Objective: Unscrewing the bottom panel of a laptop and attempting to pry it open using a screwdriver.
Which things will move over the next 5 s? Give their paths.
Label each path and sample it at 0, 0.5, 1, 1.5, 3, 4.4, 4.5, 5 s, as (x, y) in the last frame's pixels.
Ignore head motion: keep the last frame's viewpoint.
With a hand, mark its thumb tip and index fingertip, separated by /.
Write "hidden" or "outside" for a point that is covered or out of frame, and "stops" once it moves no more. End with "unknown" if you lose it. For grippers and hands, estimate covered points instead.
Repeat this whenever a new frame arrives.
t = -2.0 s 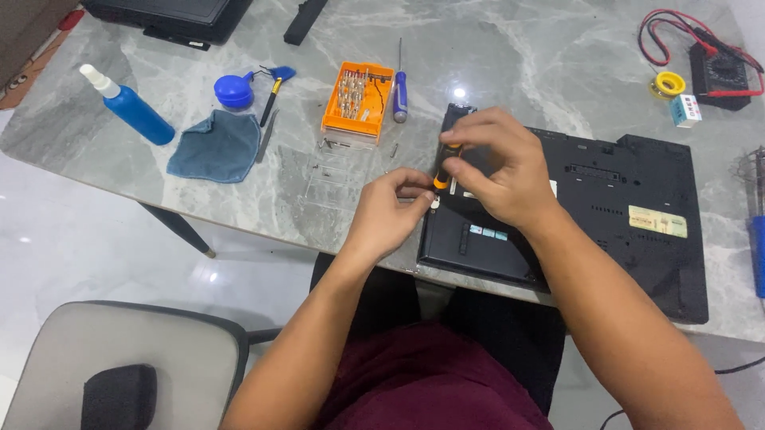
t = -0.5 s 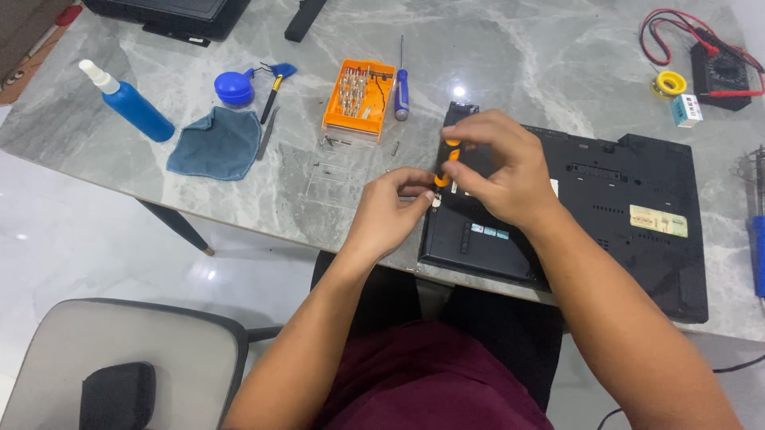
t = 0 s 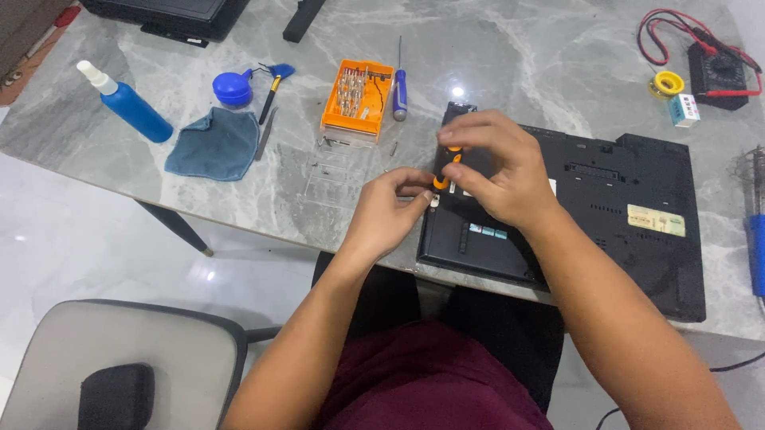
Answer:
right hand: (443, 159)/(443, 133) (453, 151)/(442, 128) (441, 158)/(442, 131) (452, 150)/(447, 128) (441, 162)/(444, 137) (450, 156)/(448, 132) (456, 150)/(448, 127) (449, 155)/(451, 132)

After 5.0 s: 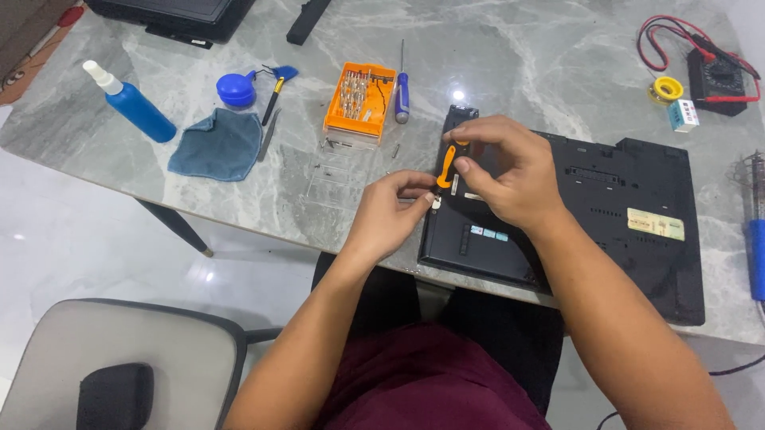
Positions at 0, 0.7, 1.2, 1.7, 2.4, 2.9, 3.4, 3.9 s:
orange and black screwdriver: (451, 165) (435, 165) (389, 162) (389, 169) (396, 167) stops
blue-handled screwdriver: (402, 88) (402, 88) (404, 82) (489, 102) (514, 194) (484, 182) (505, 184) (550, 199)
left hand: (430, 195)/(432, 179) (421, 183)/(433, 178) (401, 184)/(402, 175) (406, 185)/(409, 176) (411, 190)/(415, 174) (415, 190)/(418, 176) (415, 191)/(417, 178) (421, 187)/(419, 177)
right hand: (451, 157)/(453, 134) (436, 159)/(447, 137) (394, 99)/(404, 98) (507, 100)/(508, 106) (530, 191)/(534, 205) (494, 170)/(540, 185) (511, 175)/(537, 195) (562, 208)/(558, 206)

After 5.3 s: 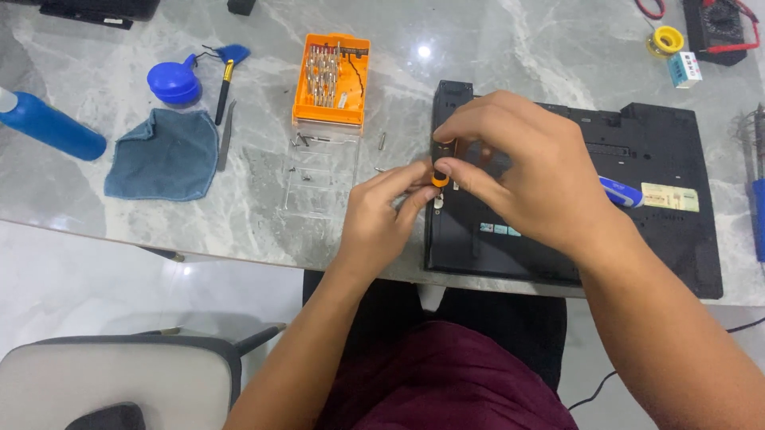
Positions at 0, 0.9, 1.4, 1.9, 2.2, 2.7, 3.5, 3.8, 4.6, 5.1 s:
orange and black screwdriver: (442, 165) (455, 168) (415, 139) (455, 192) (456, 187) (439, 169) (438, 168) (438, 169) (427, 164) (429, 163)
blue-handled screwdriver: (606, 186) (606, 186) (588, 173) (585, 136) (529, 142) (507, 143) (505, 143) (504, 143) (474, 149) (492, 158)
left hand: (432, 188)/(438, 172) (432, 191)/(440, 169) (420, 179)/(428, 174) (425, 218)/(433, 194) (423, 214)/(432, 188) (423, 209)/(426, 189) (425, 209)/(427, 189) (421, 208)/(427, 188) (419, 207)/(425, 191) (420, 206)/(420, 190)
right hand: (439, 158)/(442, 139) (462, 176)/(482, 142) (609, 194)/(620, 173) (600, 124)/(623, 108) (520, 130)/(559, 99) (490, 129)/(539, 112) (481, 128)/(539, 113) (479, 131)/(542, 117) (444, 157)/(478, 102) (490, 138)/(505, 101)

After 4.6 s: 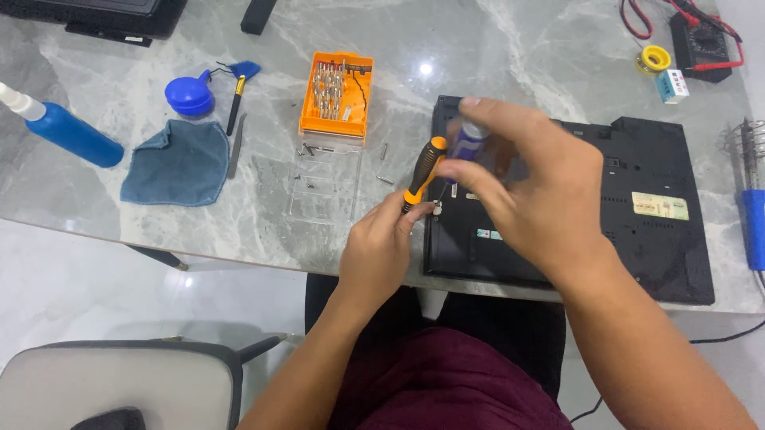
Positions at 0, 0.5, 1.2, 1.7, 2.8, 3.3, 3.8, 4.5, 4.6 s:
blue-handled screwdriver: (461, 153) (475, 160) (474, 153) (478, 150) (473, 151) (471, 161) (474, 163) (476, 160) (481, 155)
right hand: (438, 163)/(468, 113) (479, 145)/(491, 112) (483, 141)/(485, 113) (497, 133)/(490, 108) (483, 144)/(487, 105) (472, 147)/(481, 117) (493, 153)/(487, 126) (490, 151)/(483, 121) (494, 145)/(496, 113)

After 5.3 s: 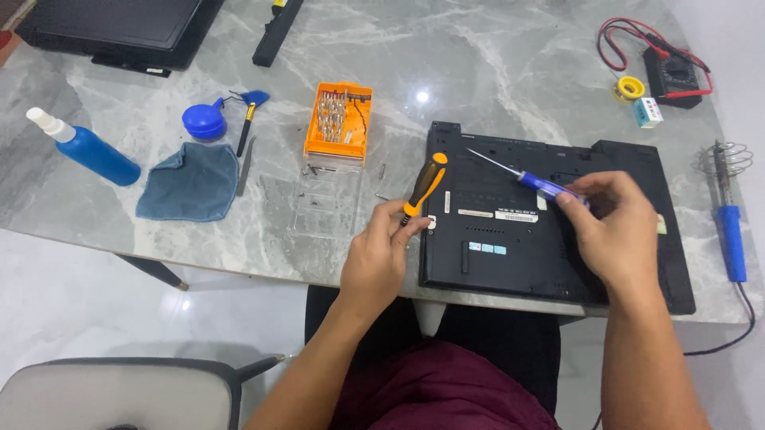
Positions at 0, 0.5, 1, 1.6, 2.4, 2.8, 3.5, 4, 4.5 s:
orange and black screwdriver: (426, 185) (462, 204) (481, 196) (459, 226) (473, 215) (487, 179) (455, 188) (445, 195) (436, 188)
blue-handled screwdriver: (538, 184) (553, 224) stops
left hand: (414, 227)/(407, 207) (424, 232)/(422, 213) (429, 239)/(417, 204) (429, 239)/(419, 207) (428, 237)/(416, 201) (427, 234)/(426, 210) (428, 237)/(430, 228) stops
right hand: (563, 195)/(576, 187) (459, 216)/(471, 170) (475, 203)/(490, 160) (452, 233)/(442, 218) (466, 217)/(477, 214) (476, 190)/(491, 158) (450, 198)/(455, 166) (437, 198)/(432, 176) (443, 184)/(432, 167)

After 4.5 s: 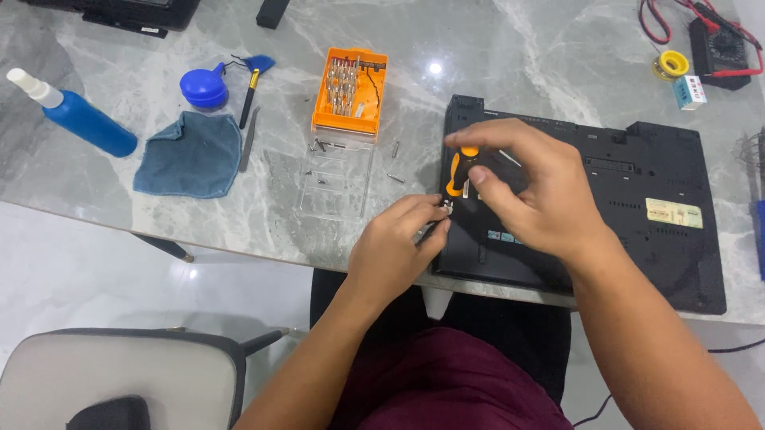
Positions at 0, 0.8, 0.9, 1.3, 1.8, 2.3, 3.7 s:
left hand: (445, 223)/(446, 213) (445, 223)/(445, 213) (446, 223)/(446, 213) (445, 223)/(445, 214) (443, 223)/(444, 216) (444, 226)/(442, 219) (452, 231)/(439, 198)
right hand: (468, 168)/(457, 148) (471, 166)/(465, 149) (463, 174)/(460, 152) (458, 175)/(462, 156) (451, 180)/(456, 159) (466, 170)/(459, 147) (468, 175)/(471, 138)

